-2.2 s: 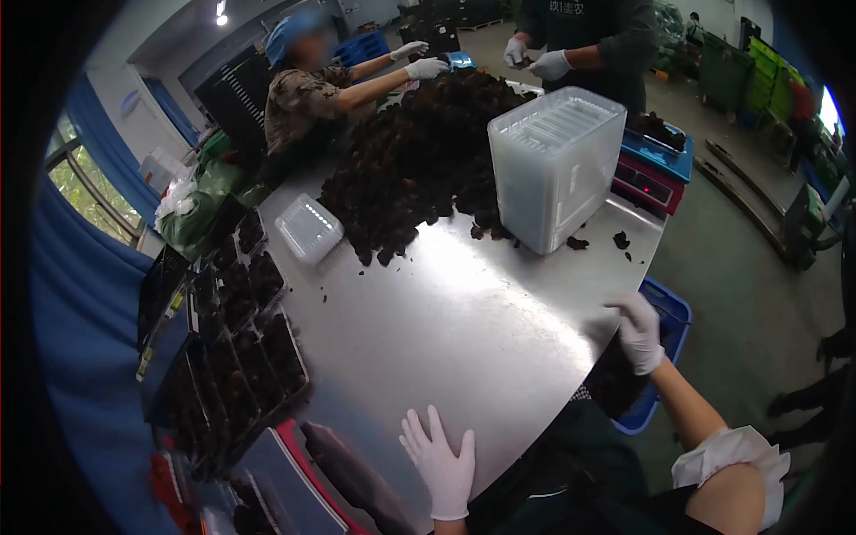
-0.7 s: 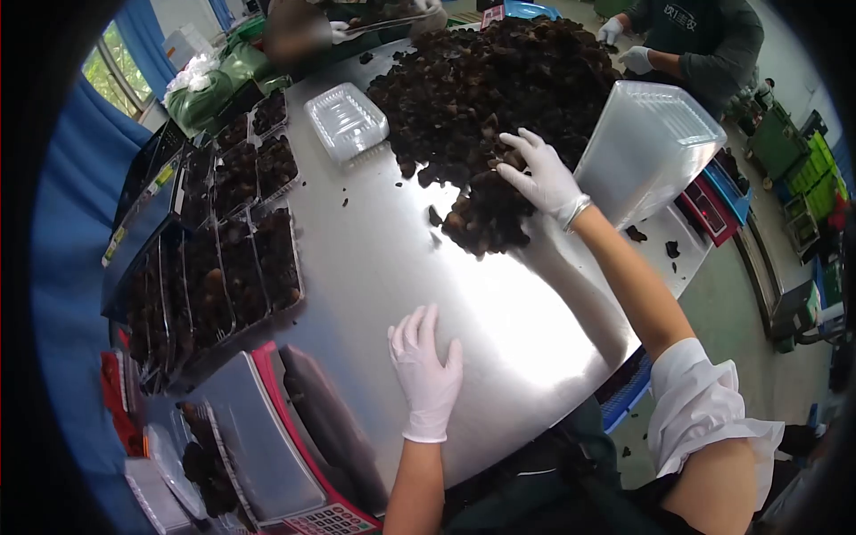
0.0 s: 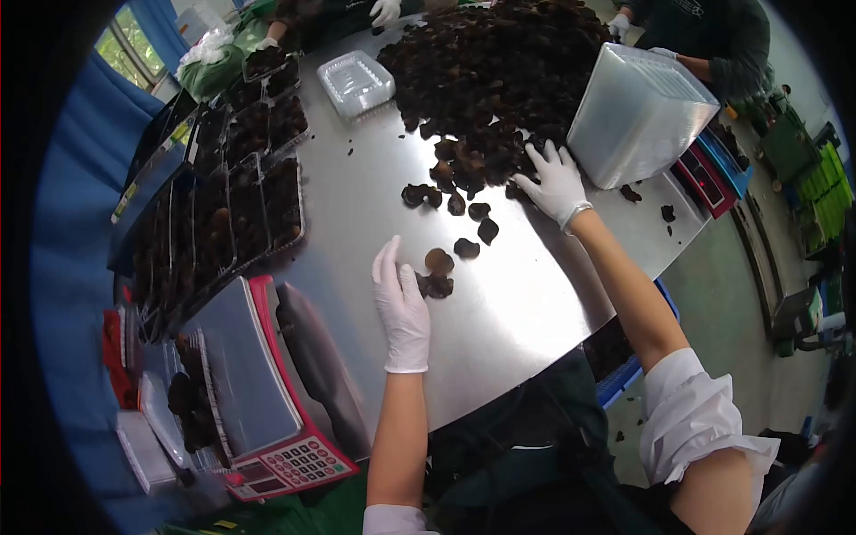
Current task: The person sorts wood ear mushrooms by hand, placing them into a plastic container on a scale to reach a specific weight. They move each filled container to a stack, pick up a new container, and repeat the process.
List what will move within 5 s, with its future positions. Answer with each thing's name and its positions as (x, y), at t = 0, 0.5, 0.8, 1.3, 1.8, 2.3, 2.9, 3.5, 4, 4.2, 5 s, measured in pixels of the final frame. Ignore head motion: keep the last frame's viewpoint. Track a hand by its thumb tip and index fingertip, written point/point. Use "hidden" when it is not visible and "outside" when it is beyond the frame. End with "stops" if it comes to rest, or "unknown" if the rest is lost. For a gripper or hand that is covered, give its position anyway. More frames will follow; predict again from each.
round light brown mushroom: (439, 261) (439, 261) (439, 261) (439, 261) (439, 261) (439, 261) (439, 261) (558, 268) (664, 250) stops
broad dark mushroom: hidden (452, 338) (452, 338) (452, 338) (452, 338) (452, 338) (452, 338) (452, 338) (440, 345) stops
ruffled dark mushroom: (436, 285) (436, 285) (436, 285) (440, 294) (432, 320) stops
small curled dark mushroom: (465, 247) (465, 247) (465, 247) (465, 247) (456, 250) (457, 330) stops
left hand: (405, 264)/(396, 239) (387, 267)/(396, 247) (378, 268)/(382, 251) (413, 273)/(422, 265) (358, 272)/(363, 258) (350, 276)/(353, 258) (401, 270)/(405, 256) (388, 272)/(393, 256) (404, 273)/(409, 259) (405, 273)/(408, 259) (385, 276)/(371, 254)
right hand: (520, 179)/(533, 139) (500, 236)/(494, 209) (524, 210)/(512, 201) (552, 275)/(548, 236) (456, 240)/(433, 228) (417, 268)/(409, 263) (664, 277)/(663, 268) (548, 284)/(539, 252) (467, 348)/(449, 316) (477, 187)/(476, 163) (445, 276)/(440, 264)

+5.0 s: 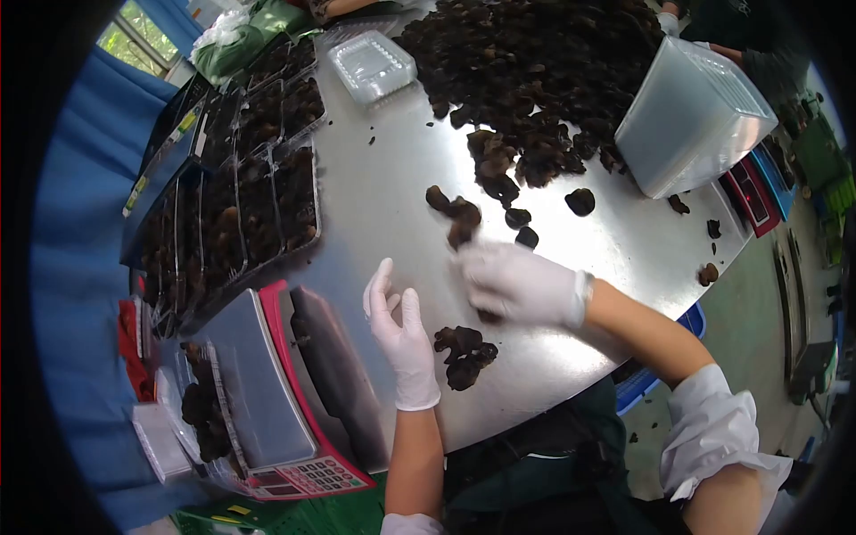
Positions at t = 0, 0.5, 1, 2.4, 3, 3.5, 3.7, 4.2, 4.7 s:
left hand: (409, 293)/(394, 267) (422, 293)/(408, 265) (438, 294)/(431, 273) stops
right hand: (477, 297)/(472, 282) (534, 271)/(543, 271) (518, 259)/(512, 242) (555, 294)/(552, 275) (500, 335)/(492, 294) (496, 316)/(493, 275) (517, 198)/(523, 165) (570, 278)/(555, 263) (514, 320)/(501, 311)

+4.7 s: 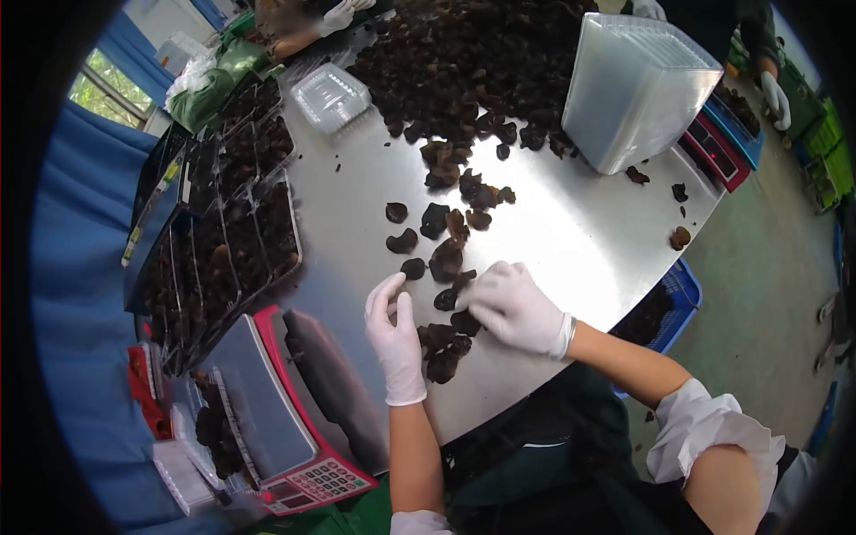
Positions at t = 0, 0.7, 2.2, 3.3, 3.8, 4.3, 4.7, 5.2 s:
left hand: (404, 297)/(402, 276) (410, 297)/(405, 277) (431, 313)/(436, 305) (418, 325)/(416, 308) (429, 329)/(426, 314) (425, 331)/(424, 313) (403, 334)/(403, 313) (643, 342)/(649, 327)
right hand: (478, 310)/(465, 303) (462, 246)/(450, 237) (491, 219)/(503, 177) (435, 361)/(414, 345) (475, 216)/(476, 208) (636, 280)/(638, 279) (696, 326)/(691, 335) (709, 281)/(697, 274)

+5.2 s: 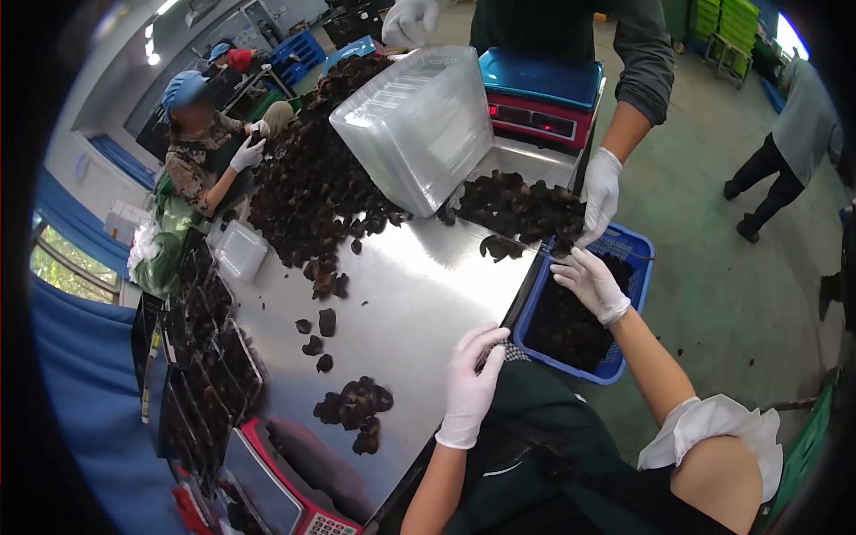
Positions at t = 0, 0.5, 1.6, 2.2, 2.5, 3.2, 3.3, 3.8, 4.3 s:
clear plastic tray full of mushrooms: (522, 210) (529, 227) (360, 405) (269, 462) (256, 481) (263, 481) (263, 481) (262, 481) (250, 452)
clear plastic tray partly filled with mushrooms: (241, 515) (241, 515) (241, 515) (241, 515) (257, 531) outside outside outside (244, 526)
left hand: (500, 349)/(503, 333) (516, 283)/(505, 266) (360, 449)/(344, 406) outside outside outside outside outside outside
right hand: (577, 251)/(564, 252) (564, 285)/(557, 253) (386, 378)/(370, 374) (271, 448)/(265, 444) (254, 472)/(263, 465) (262, 456)/(269, 448) (263, 458)/(270, 449) (257, 463)/(264, 450) (246, 424)/(250, 424)

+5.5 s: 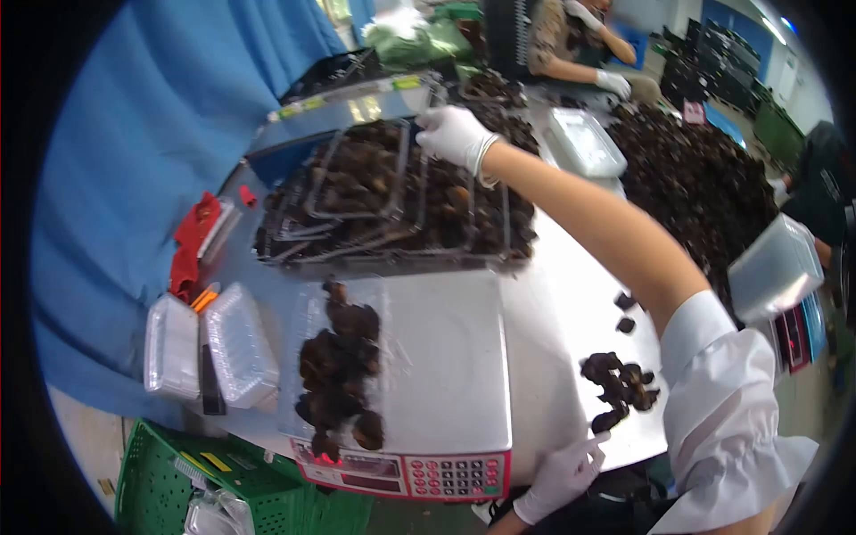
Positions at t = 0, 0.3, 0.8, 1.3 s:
left hand: (600, 454)/(602, 437) (600, 454)/(607, 436) (619, 383)/(618, 357) (603, 329)/(602, 316)
right hand: (416, 136)/(422, 133) (640, 242)/(632, 237) (648, 398)/(646, 366) (699, 329)/(714, 309)

